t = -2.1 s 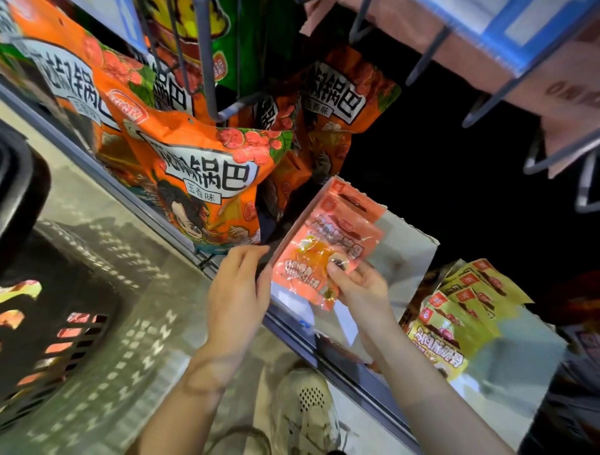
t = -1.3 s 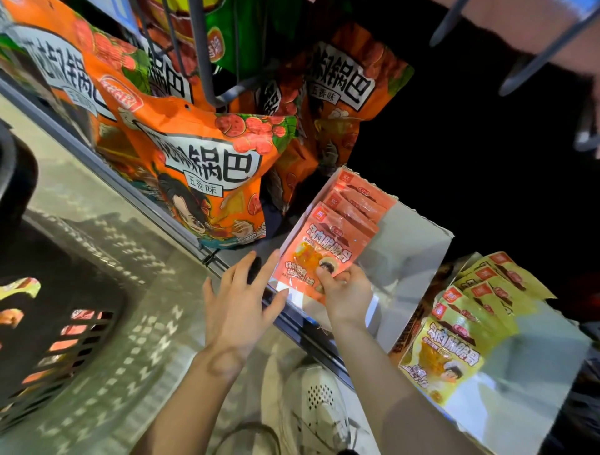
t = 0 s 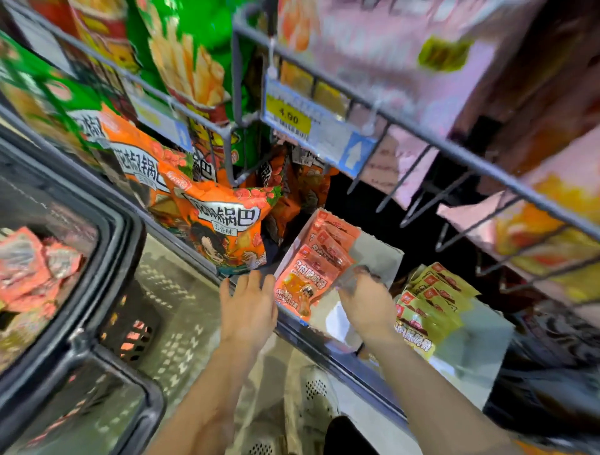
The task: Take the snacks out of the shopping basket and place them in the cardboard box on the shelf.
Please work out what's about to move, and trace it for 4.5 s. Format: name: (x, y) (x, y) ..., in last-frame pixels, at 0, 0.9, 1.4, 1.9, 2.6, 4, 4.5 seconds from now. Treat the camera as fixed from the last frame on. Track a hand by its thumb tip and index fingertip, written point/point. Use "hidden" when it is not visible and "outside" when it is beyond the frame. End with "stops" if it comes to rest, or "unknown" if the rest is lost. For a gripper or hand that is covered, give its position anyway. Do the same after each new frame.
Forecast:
pink snack packet: hidden hidden (104, 331) (104, 331) (104, 331) (97, 331) (71, 315)
pink snack packet: hidden hidden (12, 394) (12, 394) (12, 394) (22, 381) outside
left hand: (263, 315)/(261, 298) outside outside outside (23, 372)/(14, 376) (38, 358)/(8, 362) outside
right hand: (341, 281)/(353, 273) (18, 262)/(33, 187) outside outside/(20, 272) (112, 321)/(129, 312) (82, 319)/(106, 307) (53, 314)/(75, 304)

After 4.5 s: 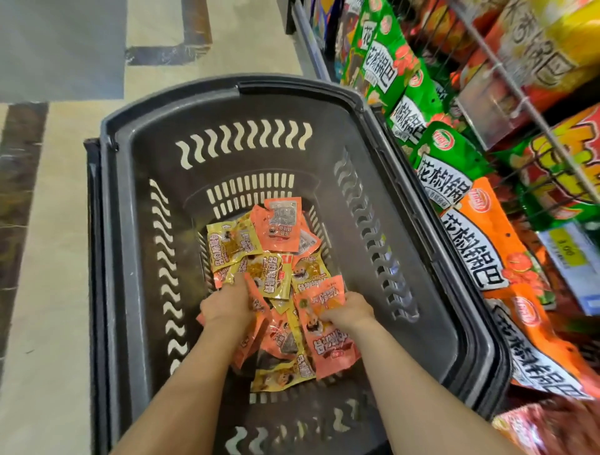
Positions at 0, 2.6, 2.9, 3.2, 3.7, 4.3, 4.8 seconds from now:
pink snack packet: (327, 326) hidden (302, 283) (308, 281) (331, 282) (531, 413) outside
pink snack packet: (247, 319) hidden (236, 255) (237, 254) (226, 248) (383, 405) outside

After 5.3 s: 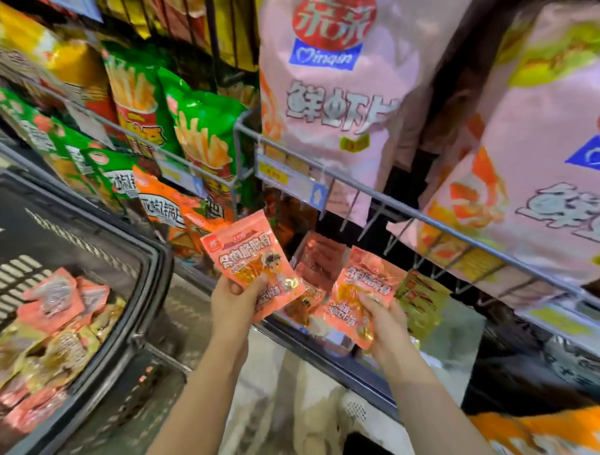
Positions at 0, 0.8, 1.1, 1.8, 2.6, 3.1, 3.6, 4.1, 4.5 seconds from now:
pink snack packet: (360, 296) (325, 302) (316, 294) (308, 296) (310, 293) (310, 290) (310, 290) hidden hidden
pink snack packet: (253, 265) (263, 295) (265, 293) (268, 294) (268, 295) (278, 299) (323, 282) (303, 296) (306, 298)
left hand: (263, 275)/(258, 267) (267, 301)/(264, 294) (269, 298)/(268, 291) (270, 298)/(269, 288) (269, 300)/(267, 292) (275, 307)/(271, 297) (274, 294)/(270, 281) (276, 303)/(279, 297) (276, 303)/(279, 297)
right hand: (351, 285)/(366, 289) (319, 305)/(322, 298) (313, 299)/(316, 291) (304, 309)/(311, 308) (302, 305)/(309, 303) (317, 289)/(322, 293) (320, 289)/(319, 289) (303, 304)/(302, 304) (306, 304)/(307, 307)

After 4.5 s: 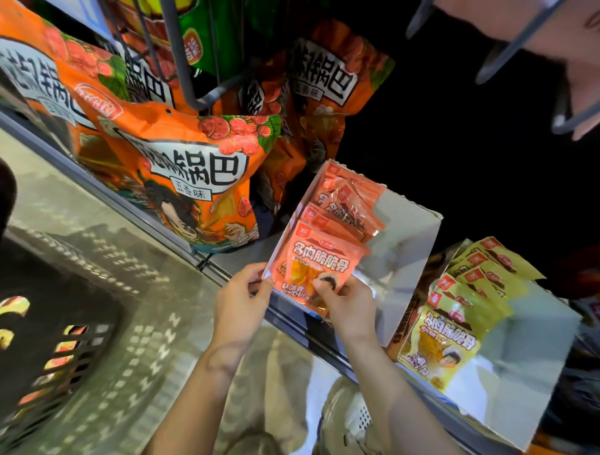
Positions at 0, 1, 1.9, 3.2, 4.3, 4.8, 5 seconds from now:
pink snack packet: (317, 268) (309, 262) (319, 241) stops
yellow snack packet: hidden hidden outside outside (8, 278) outside outside
left hand: (270, 274)/(276, 265) (264, 274)/(258, 266) (126, 361)/(110, 290) unknown
right hand: (316, 277)/(319, 284) (315, 280)/(330, 304) (408, 267)/(383, 193) outside (8, 292)/(57, 287) outside outside

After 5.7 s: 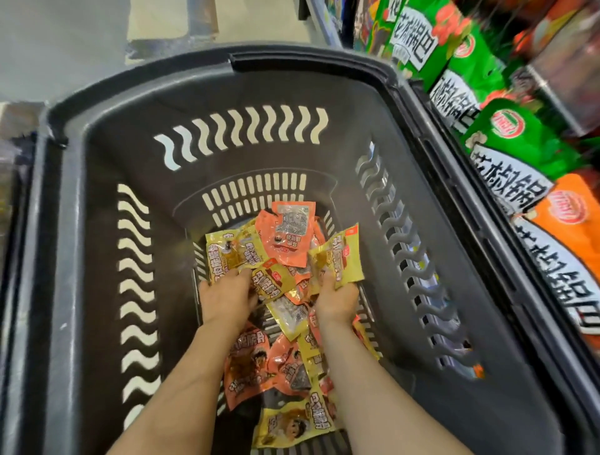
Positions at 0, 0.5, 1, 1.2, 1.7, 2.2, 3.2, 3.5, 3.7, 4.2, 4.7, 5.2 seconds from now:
yellow snack packet: (336, 260) (353, 281) (525, 449) hidden hidden hidden outside outside outside outside outside hidden
yellow snack packet: (268, 280) (260, 271) (305, 364) outside hidden hidden outside outside outside outside outside outside
left hand: (257, 287)/(249, 274) (265, 267)/(254, 253) (321, 328)/(275, 270) outside/(364, 350) unknown
right hand: (330, 269)/(327, 282) (367, 270)/(356, 270) (539, 354)/(516, 325) outside unknown

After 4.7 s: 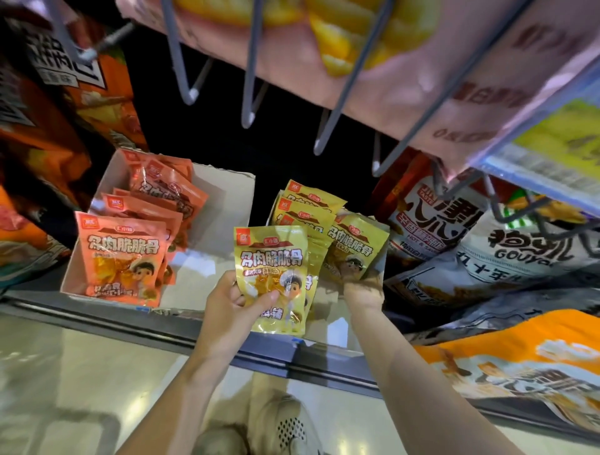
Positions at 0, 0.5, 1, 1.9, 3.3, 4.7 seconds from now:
yellow snack packet: (271, 279) (298, 277) (370, 257) (347, 264) (376, 261) hidden
left hand: (278, 294)/(263, 278) (302, 293)/(289, 263) (265, 320)/(252, 295) (263, 322)/(248, 303) (183, 311)/(183, 262) unknown
right hand: (355, 261)/(368, 267) (302, 284)/(304, 277) (377, 265)/(402, 267) (347, 273)/(348, 280) (333, 288)/(333, 249) outside

